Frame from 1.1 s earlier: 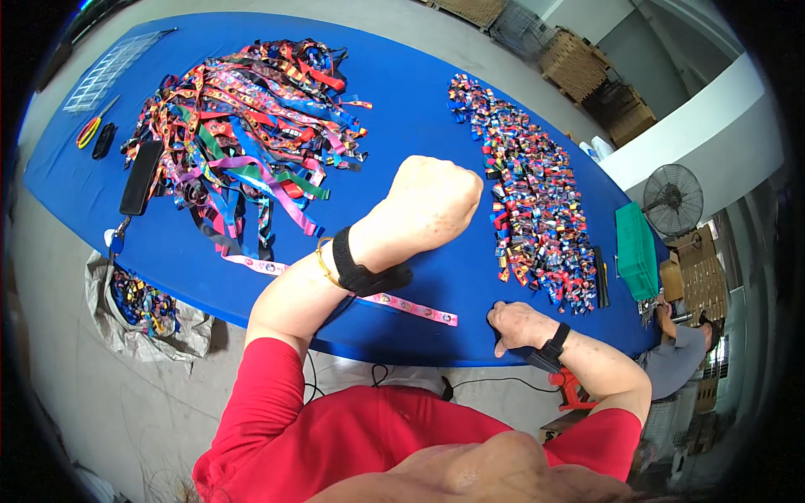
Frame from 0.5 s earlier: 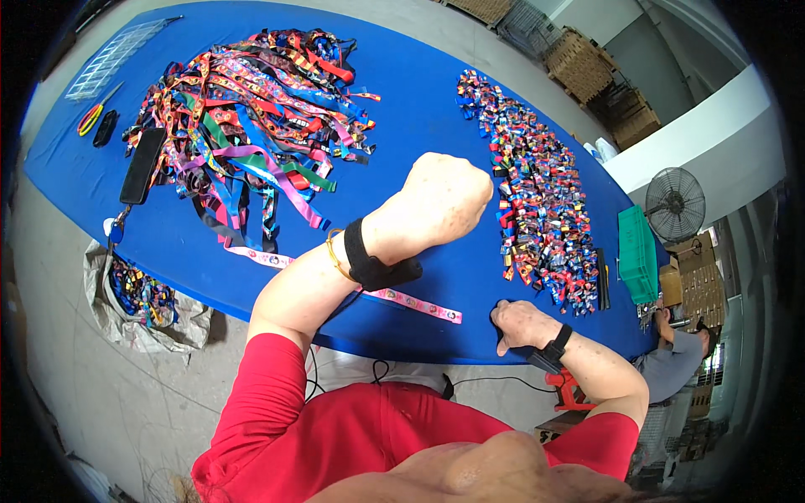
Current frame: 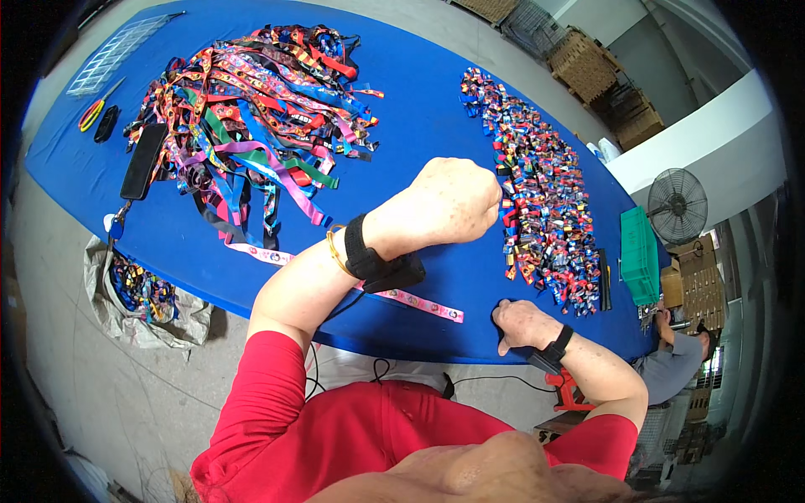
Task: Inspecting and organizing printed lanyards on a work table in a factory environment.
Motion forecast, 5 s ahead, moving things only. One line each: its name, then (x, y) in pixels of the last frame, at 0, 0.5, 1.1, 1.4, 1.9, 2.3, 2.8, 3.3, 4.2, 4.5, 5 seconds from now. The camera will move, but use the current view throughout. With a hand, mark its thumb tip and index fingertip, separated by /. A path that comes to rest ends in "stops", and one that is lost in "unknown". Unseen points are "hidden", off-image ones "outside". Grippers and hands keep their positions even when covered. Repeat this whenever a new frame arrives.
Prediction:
pink printed lanyard: (381, 292) (381, 292) (381, 292) (381, 292) (381, 292) (379, 294) (394, 296) (396, 295) (365, 275) (358, 270) (356, 271)
left hand: (491, 204)/(474, 210) (512, 200)/(474, 207) (522, 176)/(470, 195) (476, 178)/(428, 205) (347, 274)/(340, 267) (334, 298)/(329, 272) (336, 298)/(329, 273) (339, 297)/(333, 271) (334, 292)/(326, 268) (334, 296)/(327, 271) (329, 304)/(324, 277)
right hand: (506, 352)/(505, 324) (506, 351)/(505, 324) (501, 352)/(501, 327) (505, 347)/(505, 323) (503, 344)/(504, 324) (463, 325)/(469, 305) (452, 321)/(461, 310) (462, 310)/(468, 301) (466, 138)/(477, 131) (470, 127)/(489, 117) (478, 123)/(497, 111)

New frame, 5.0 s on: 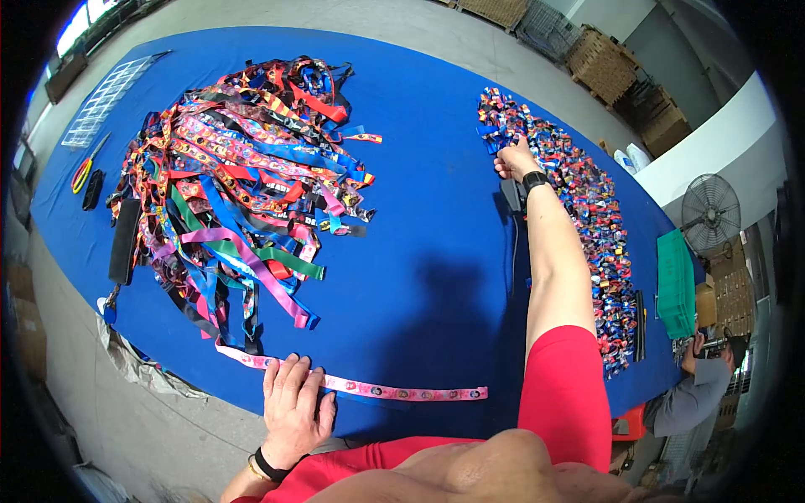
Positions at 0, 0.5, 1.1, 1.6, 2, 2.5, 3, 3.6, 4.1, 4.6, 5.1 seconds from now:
pink printed lanyard: (346, 385) (349, 387) (347, 387) (347, 387) (347, 388) (346, 389) (349, 383) (343, 371) (332, 366) (359, 368) (392, 378)
right hand: (501, 156)/(523, 138) (503, 158)/(512, 130) (503, 159)/(503, 148) (501, 157)/(501, 151) (503, 157)/(506, 148) (506, 156)/(508, 132) (518, 154)/(520, 135) (490, 273)/(481, 251) (458, 382)/(460, 378) (477, 384)/(483, 382) (503, 391)/(509, 390)

